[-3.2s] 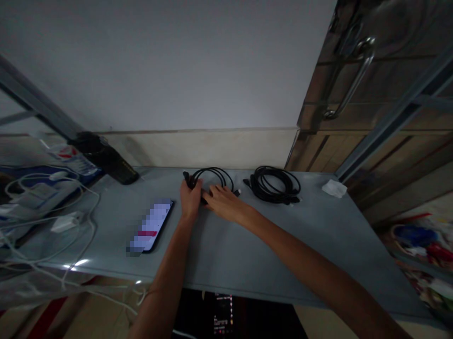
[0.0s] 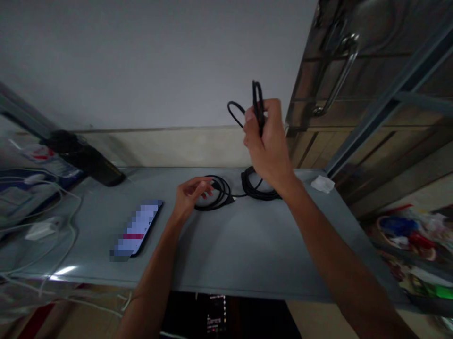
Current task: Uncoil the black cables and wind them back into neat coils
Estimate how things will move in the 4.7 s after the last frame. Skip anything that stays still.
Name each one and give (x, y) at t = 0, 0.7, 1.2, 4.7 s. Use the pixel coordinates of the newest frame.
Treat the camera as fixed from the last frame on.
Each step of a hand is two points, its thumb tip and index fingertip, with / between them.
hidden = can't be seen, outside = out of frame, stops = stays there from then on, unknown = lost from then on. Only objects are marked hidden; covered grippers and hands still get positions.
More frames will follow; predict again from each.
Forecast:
black cable: (255, 111) (206, 186) (217, 183) (247, 158)
left hand: (207, 182)/(212, 181) (214, 196)/(207, 202) (212, 196)/(215, 195) (186, 177)/(188, 175)
right hand: (249, 114)/(241, 110) (204, 199)/(209, 192) (210, 210)/(215, 206) (442, 47)/(345, 55)

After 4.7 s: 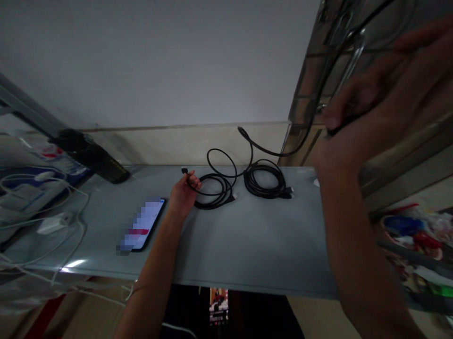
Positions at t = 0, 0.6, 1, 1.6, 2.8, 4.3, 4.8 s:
black cable: (249, 155) (213, 175) (212, 176) (215, 180) (217, 184) stops
black cable: (265, 177) (265, 177) (265, 177) (265, 177) (264, 175) (284, 163) (293, 119)
left hand: (189, 174)/(191, 172) (191, 170)/(195, 175) (195, 173)/(197, 179) (197, 173)/(197, 175) (198, 175)/(200, 173) (196, 174)/(197, 172) (214, 180)/(208, 172)
right hand: (451, 39)/(350, 49) (207, 191)/(201, 184) (203, 201)/(209, 197) (201, 213)/(209, 200) (261, 184)/(261, 168) (281, 168)/(277, 174) (309, 66)/(289, 109)

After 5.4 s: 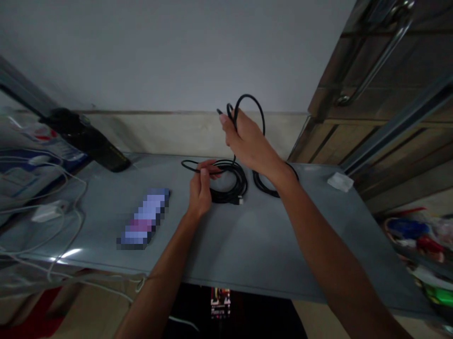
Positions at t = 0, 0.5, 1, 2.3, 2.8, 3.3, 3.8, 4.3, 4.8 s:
black cable: (239, 127) (219, 158) (220, 158) (280, 126) (281, 128) (267, 139) (220, 170) (216, 168) (219, 172)
left hand: (203, 168)/(216, 162) (195, 160)/(202, 159) (200, 163)/(207, 160) (189, 163)/(193, 153) (189, 163)/(194, 154) (199, 164)/(207, 158) (200, 165)/(207, 158) (194, 161)/(201, 154) (206, 169)/(201, 165)
right hand: (221, 114)/(220, 126) (218, 169)/(219, 174) (214, 171)/(215, 176) unknown

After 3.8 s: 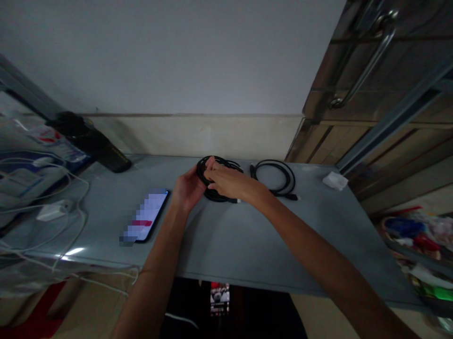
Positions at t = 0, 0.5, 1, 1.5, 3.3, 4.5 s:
left hand: (199, 166)/(205, 158) (193, 161)/(200, 155) (204, 170)/(200, 165) (207, 176)/(203, 165) (195, 174)/(201, 168) (197, 165)/(198, 163)
right hand: (210, 186)/(208, 184) (209, 192)/(202, 180) (216, 197)/(212, 194) unknown

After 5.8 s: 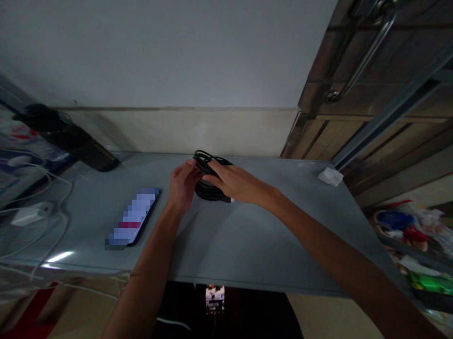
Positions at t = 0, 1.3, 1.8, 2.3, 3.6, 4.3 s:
black cable: (209, 164) (268, 123) (268, 123) (263, 128) (211, 164) (211, 165)
left hand: (195, 160)/(200, 165) (165, 159)/(165, 156) (165, 160)/(165, 156) (169, 159)/(170, 156) (187, 160)/(197, 156) (196, 160)/(200, 158)

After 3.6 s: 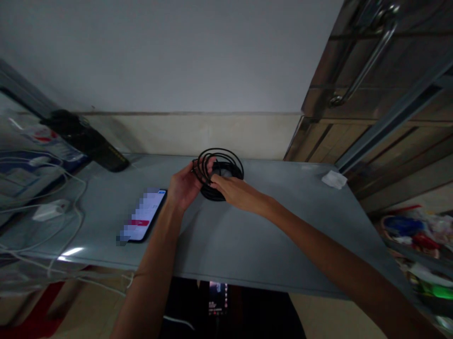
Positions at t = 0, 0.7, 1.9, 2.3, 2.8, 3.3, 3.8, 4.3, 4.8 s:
black cable: hidden hidden (227, 194) (241, 204) (240, 211) stops
left hand: (194, 162)/(203, 158) (203, 162)/(207, 160) (217, 183)/(217, 170) (227, 191)/(234, 177) (227, 181)/(229, 186) (206, 165)/(215, 172) stops
right hand: (213, 186)/(212, 190) (207, 198)/(213, 189) (226, 219)/(223, 209) (260, 276)/(250, 267) (231, 304)/(231, 295) unknown

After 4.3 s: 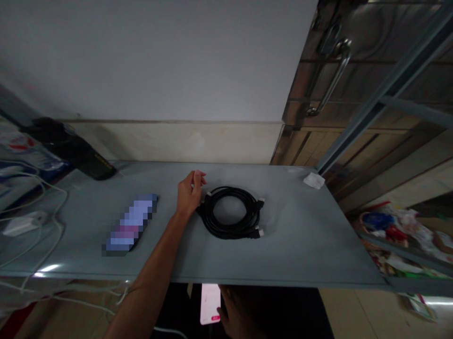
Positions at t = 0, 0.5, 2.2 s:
right hand: (224, 312)/(218, 284) (223, 314)/(217, 285) (225, 305)/(222, 297)

